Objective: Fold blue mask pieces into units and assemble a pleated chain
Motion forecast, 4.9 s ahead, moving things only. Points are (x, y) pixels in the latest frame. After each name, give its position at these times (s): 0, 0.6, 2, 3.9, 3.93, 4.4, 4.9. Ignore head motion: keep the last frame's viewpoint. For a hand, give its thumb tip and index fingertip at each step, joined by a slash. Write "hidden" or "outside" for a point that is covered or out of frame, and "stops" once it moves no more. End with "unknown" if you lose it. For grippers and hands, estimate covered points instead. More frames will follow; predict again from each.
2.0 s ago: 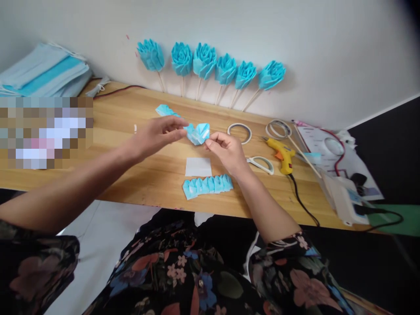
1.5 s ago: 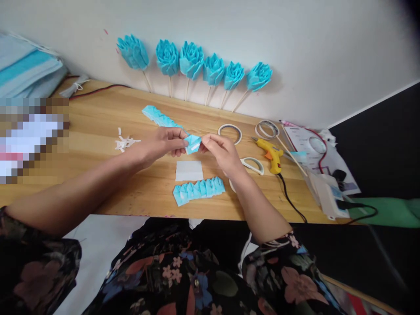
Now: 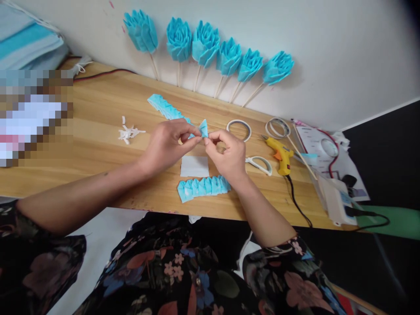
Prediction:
small folded blue mask unit: (203, 129) (201, 131) (197, 132) (199, 145) stops
left hand: (200, 137)/(200, 143) (198, 137)/(195, 143) (155, 122)/(157, 121) unknown

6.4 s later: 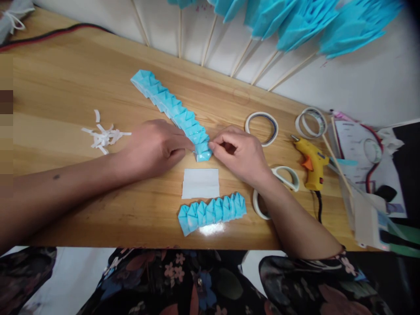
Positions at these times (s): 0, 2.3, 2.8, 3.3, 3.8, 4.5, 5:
white and blue mask piece: (201, 183) (201, 183) (201, 183) (201, 183) (201, 183) (194, 168) (193, 143)
left hand: (182, 144)/(195, 154) (185, 146)/(192, 156) (186, 144)/(185, 143) (186, 143)/(182, 143) (188, 151)/(184, 152) (202, 174)/(213, 133) (198, 144)/(207, 135)
right hand: (211, 143)/(212, 151) (234, 128)/(219, 134) (285, 137)/(262, 125) (247, 162)/(240, 157) (258, 167)/(245, 154) (211, 164)/(210, 166) (222, 159)/(212, 140)

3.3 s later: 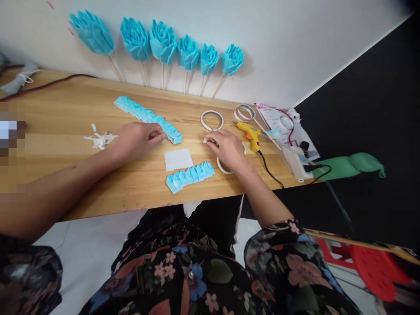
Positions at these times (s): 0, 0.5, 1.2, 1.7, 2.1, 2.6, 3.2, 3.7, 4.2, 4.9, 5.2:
white and blue mask piece: (178, 159) (178, 159) (170, 145) (165, 127) (164, 126) (167, 129) (167, 128) (166, 129) (170, 128) (171, 127) (176, 119)
left hand: (163, 135)/(160, 139) (165, 140)/(163, 143) (176, 147)/(179, 125) (169, 130)/(174, 126) (168, 130)/(172, 126) (170, 131)/(172, 130) (174, 129)/(175, 128) (171, 134)/(172, 124) (169, 134)/(173, 121) (169, 134)/(166, 107) (176, 136)/(176, 132)
right hand: (208, 142)/(204, 141) (212, 140)/(203, 134) (181, 141)/(181, 143) (185, 134)/(176, 124) (179, 134)/(175, 133) (176, 137)/(176, 139) (179, 134)/(181, 133) (175, 137)/(175, 119) (178, 137)/(172, 127) (177, 139)/(175, 131) (181, 133)/(179, 120)

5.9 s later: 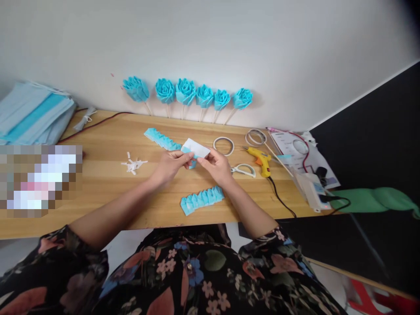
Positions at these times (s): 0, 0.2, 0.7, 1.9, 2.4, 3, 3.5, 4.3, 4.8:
white and blue mask piece: (196, 149) (195, 150) (195, 149) (195, 160) (196, 157) (198, 157) (201, 159) (205, 168) (203, 172)
left hand: (196, 153)/(191, 163) (194, 154)/(190, 164) (195, 153)/(192, 162) (199, 162)/(197, 167) (199, 163)/(195, 171) (203, 165)/(200, 167) unknown
right hand: (196, 159)/(195, 148) (196, 159)/(194, 149) (195, 159)/(195, 146) (200, 171)/(196, 172) (202, 167)/(202, 166) (204, 164)/(203, 151) (201, 166)/(204, 168) (203, 165)/(203, 164) (207, 166)/(201, 167)

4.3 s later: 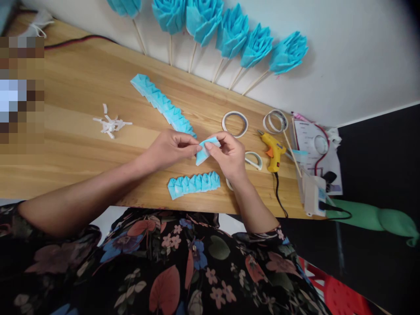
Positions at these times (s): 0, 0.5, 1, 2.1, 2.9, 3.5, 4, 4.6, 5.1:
white and blue mask piece: (206, 149) (202, 153) (201, 151) (199, 150) (202, 141) (205, 140) (204, 138) (207, 139) (208, 141)
left hand: (203, 149)/(198, 156) (205, 145)/(192, 156) (201, 142)/(194, 152) (197, 140)/(195, 149) (200, 135)/(195, 146) (201, 139)/(198, 148) (199, 135)/(197, 145) (199, 136)/(198, 147) (200, 140)/(199, 147)
right hand: (204, 144)/(204, 142) (209, 147)/(202, 146) (217, 139)/(204, 134) (205, 143)/(202, 140) (203, 144)/(203, 148) (209, 140)/(209, 145) (219, 135)/(213, 134) (207, 143)/(213, 151) (208, 144)/(213, 151)

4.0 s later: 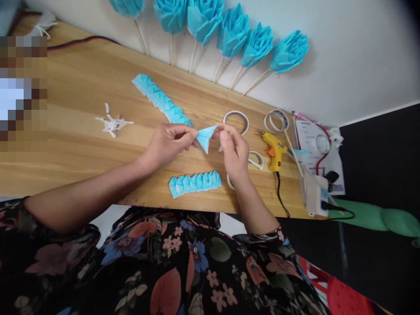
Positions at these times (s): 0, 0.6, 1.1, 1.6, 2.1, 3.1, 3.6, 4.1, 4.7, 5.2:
left hand: (200, 133)/(198, 144) (200, 135)/(199, 146) (202, 138)/(200, 145) (202, 137)/(199, 147) (204, 144)/(197, 149) (202, 142)/(197, 149) (198, 140)/(196, 147) (200, 139)/(196, 143) (202, 142)/(196, 147) (205, 146)/(195, 149)
right hand: (220, 133)/(214, 133) (208, 141)/(215, 150) (209, 143)/(215, 150) (210, 145)/(214, 151) (210, 143)/(215, 150) (209, 141)/(214, 150) (211, 141)/(216, 150) (212, 141)/(217, 150) (211, 142)/(215, 150) (207, 145)/(213, 153)

